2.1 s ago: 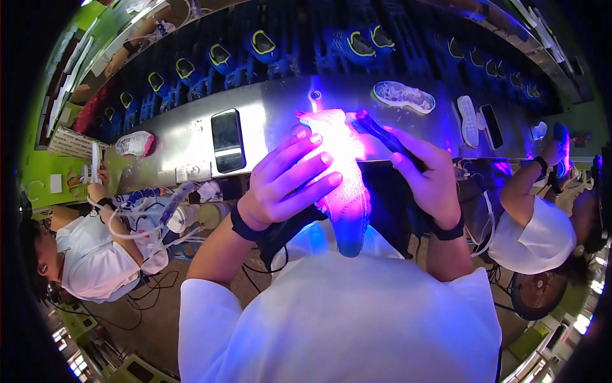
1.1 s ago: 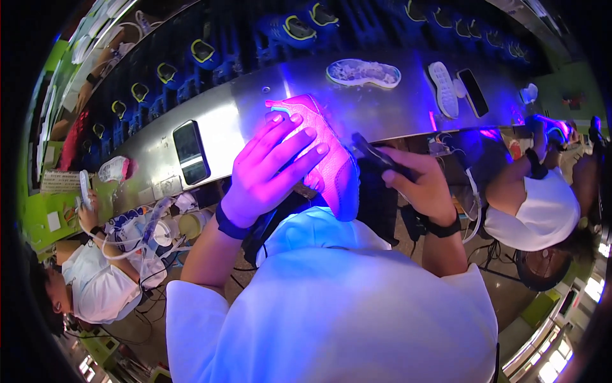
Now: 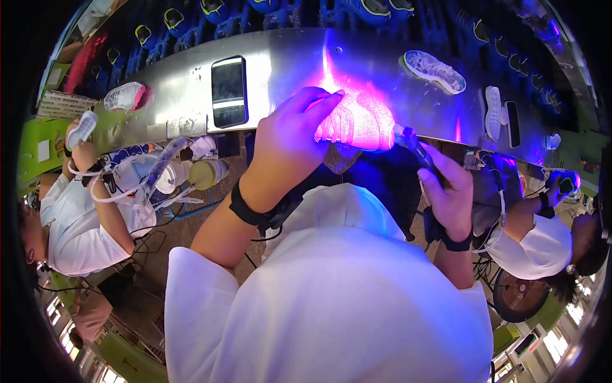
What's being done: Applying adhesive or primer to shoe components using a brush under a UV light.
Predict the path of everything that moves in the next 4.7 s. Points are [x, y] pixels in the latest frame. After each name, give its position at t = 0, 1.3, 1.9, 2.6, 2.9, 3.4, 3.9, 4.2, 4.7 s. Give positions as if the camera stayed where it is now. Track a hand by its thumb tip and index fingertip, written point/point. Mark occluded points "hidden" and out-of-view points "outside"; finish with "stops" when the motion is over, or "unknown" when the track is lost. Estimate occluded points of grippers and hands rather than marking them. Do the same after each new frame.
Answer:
black-handled brush: [419, 153] [434, 126] [412, 128] [439, 154] [439, 137] [409, 132] [385, 127] [447, 130] [453, 131]
blue shoe upper with yellow collar: [352, 122] [378, 129] [360, 124] [378, 126] [372, 126] [337, 130] [312, 85] outside outside
left hand: [324, 129]/[342, 97] [380, 161]/[373, 117] [365, 134]/[360, 113] [367, 104]/[374, 116] [346, 104]/[367, 118] [321, 117]/[364, 139] [298, 60]/[317, 61] outside/[278, 0] outside
right hand: [422, 173]/[423, 144] [438, 146]/[435, 116] [421, 152]/[416, 123] [444, 174]/[446, 146] [452, 160]/[449, 127] [422, 150]/[412, 121] [394, 146]/[392, 116] [443, 149]/[447, 131] [450, 146]/[454, 133]

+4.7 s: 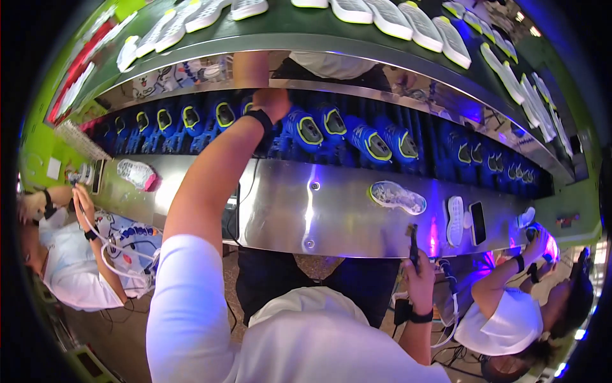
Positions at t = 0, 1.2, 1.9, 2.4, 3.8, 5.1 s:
black-handled brush: [414, 248] [415, 239] [383, 255] [373, 270] [386, 274] [390, 261]
blue shoe upper with yellow collar: [252, 113] [234, 126] stops
blue shoe upper with yellow collar: [332, 123] [319, 125] [336, 291] [337, 293] [341, 273] [341, 258]
left hand: [289, 100]/[280, 98] [313, 114]/[309, 116] [320, 277]/[329, 268] [320, 283]/[337, 283] [320, 264]/[342, 252] [332, 285]/[339, 244]
right hand: [410, 262]/[415, 249] [411, 258]/[418, 243] [385, 272]/[388, 247] [377, 283]/[377, 260] [386, 289]/[385, 267] [388, 274]/[389, 254]

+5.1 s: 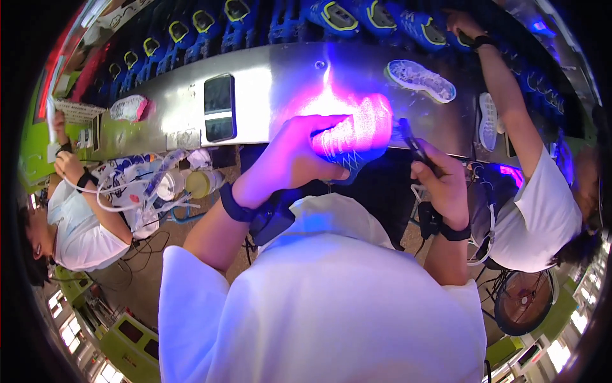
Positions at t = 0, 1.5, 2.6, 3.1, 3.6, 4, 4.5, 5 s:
black-handled brush: [416, 148] [401, 167] [400, 163] [367, 133] [391, 155] [392, 139] [390, 103] [395, 143]
blue shoe upper with yellow collar: [352, 132] [355, 149] [305, 132] [276, 143] [306, 149] [320, 105] [316, 139] [323, 129]
left hand: [343, 176]/[350, 122] [350, 158]/[349, 141] [316, 116]/[322, 114] [274, 122]/[303, 127] [302, 137]/[337, 163] [336, 148]/[318, 78] [304, 157]/[325, 167] [309, 145]/[333, 150]
right hand: [414, 165]/[414, 139] [404, 181]/[405, 153] [408, 183]/[403, 152] [384, 155]/[377, 123] [389, 169]/[388, 141] [396, 149]/[398, 117] [395, 128]/[397, 85] [399, 165]/[395, 128]

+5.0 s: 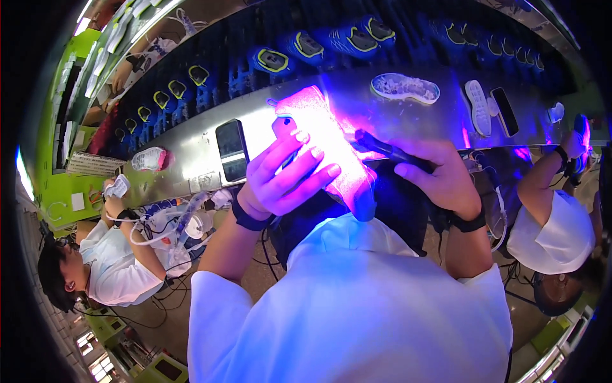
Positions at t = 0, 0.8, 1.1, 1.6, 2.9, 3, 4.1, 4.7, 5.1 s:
black-handled brush: [392, 152] [436, 127] [422, 118] [431, 123] [426, 131] [426, 132] [415, 150] [418, 174] [404, 173]
blue shoe upper with yellow collar: [327, 151] [212, 76] [198, 80] stops
blue shoe upper with yellow collar: [269, 60] [269, 60] [266, 66] [257, 55] [232, 68] stops
blue shoe upper with yellow collar: [306, 46] [306, 46] [306, 46] [306, 46] [320, 116] [322, 115] [368, 180] [367, 171] [348, 162]
left hand: [320, 168]/[339, 168] [223, 54]/[215, 61] [272, 59]/[246, 43] [271, 63]/[250, 38] [326, 123]/[314, 107] [326, 121]/[315, 105] [356, 187]/[375, 181] [355, 178]/[375, 169] [325, 171]/[343, 148]
right hand: [400, 170]/[390, 139] [436, 151]/[439, 128] [424, 141]/[424, 122] [431, 147]/[433, 127] [424, 154]/[426, 127] [426, 155]/[428, 127] [424, 169]/[421, 140] [426, 195]/[418, 169] [412, 195]/[401, 167]

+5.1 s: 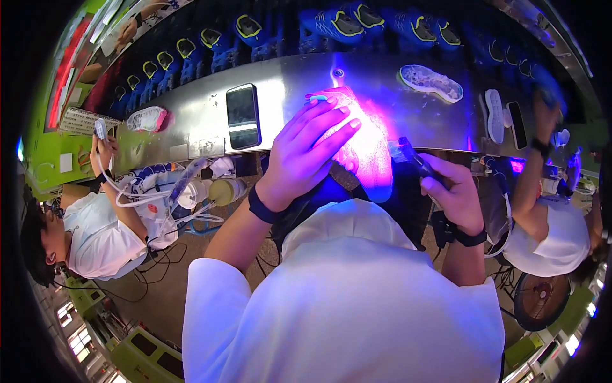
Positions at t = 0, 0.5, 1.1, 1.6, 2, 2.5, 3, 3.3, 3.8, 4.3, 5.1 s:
black-handled brush: [417, 161] [421, 172] [431, 149] [410, 133] [416, 174] [432, 177] [404, 141] [395, 133] [415, 157] [402, 148] [455, 137]
blue shoe upper with yellow collar: [360, 142] [369, 137] [360, 139] [351, 142] [369, 143] [369, 132] [328, 138] [324, 137] [343, 149] [319, 91] [235, 36]
left hand: [336, 147]/[362, 125] [335, 146]/[359, 110] [354, 170]/[355, 122] [357, 178]/[358, 138] [368, 156]/[367, 145] [375, 139]/[366, 123] [311, 118]/[333, 126] [303, 125]/[338, 142] [325, 139]/[365, 151] [322, 102]/[313, 71] [253, 19]/[239, 15]
right hand: [423, 185]/[414, 154] [421, 196]/[416, 169] [432, 173]/[429, 143] [418, 151]/[413, 122] [421, 189]/[418, 162] [440, 192]/[433, 167] [419, 161]/[410, 131] [410, 151]/[403, 122] [415, 170]/[413, 142] [412, 165]/[412, 139] [451, 158]/[456, 136]

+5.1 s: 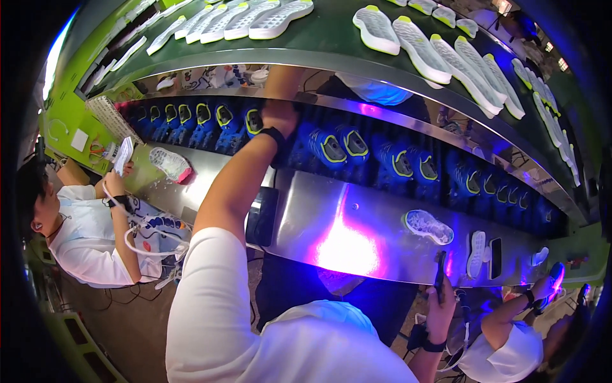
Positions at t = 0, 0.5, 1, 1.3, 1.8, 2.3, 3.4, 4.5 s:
black-handled brush: [440, 275] [436, 258] [437, 267] [433, 271] [432, 269] [427, 286] [422, 297] [412, 297]
blue shoe upper with yellow collar: [328, 148] [327, 141] [305, 133] [305, 133] [305, 133] [305, 133] hidden hidden
blue shoe upper with yellow collar: [354, 144] [354, 144] [352, 144] [343, 141] [360, 233] [385, 288] [402, 290] [366, 275]
left hand: [303, 117]/[292, 105] [335, 155]/[329, 123] [353, 157]/[351, 120] [350, 161]/[347, 127] [353, 250]/[356, 217] [373, 286]/[385, 260] [383, 288]/[403, 287] [344, 276]/[361, 255]
right hand: [433, 292]/[441, 274] [430, 277]/[437, 259] [432, 284]/[441, 269] [428, 288]/[437, 274] [426, 285]/[433, 269] [425, 300]/[431, 283] [422, 309]/[424, 293] [412, 309]/[416, 292]

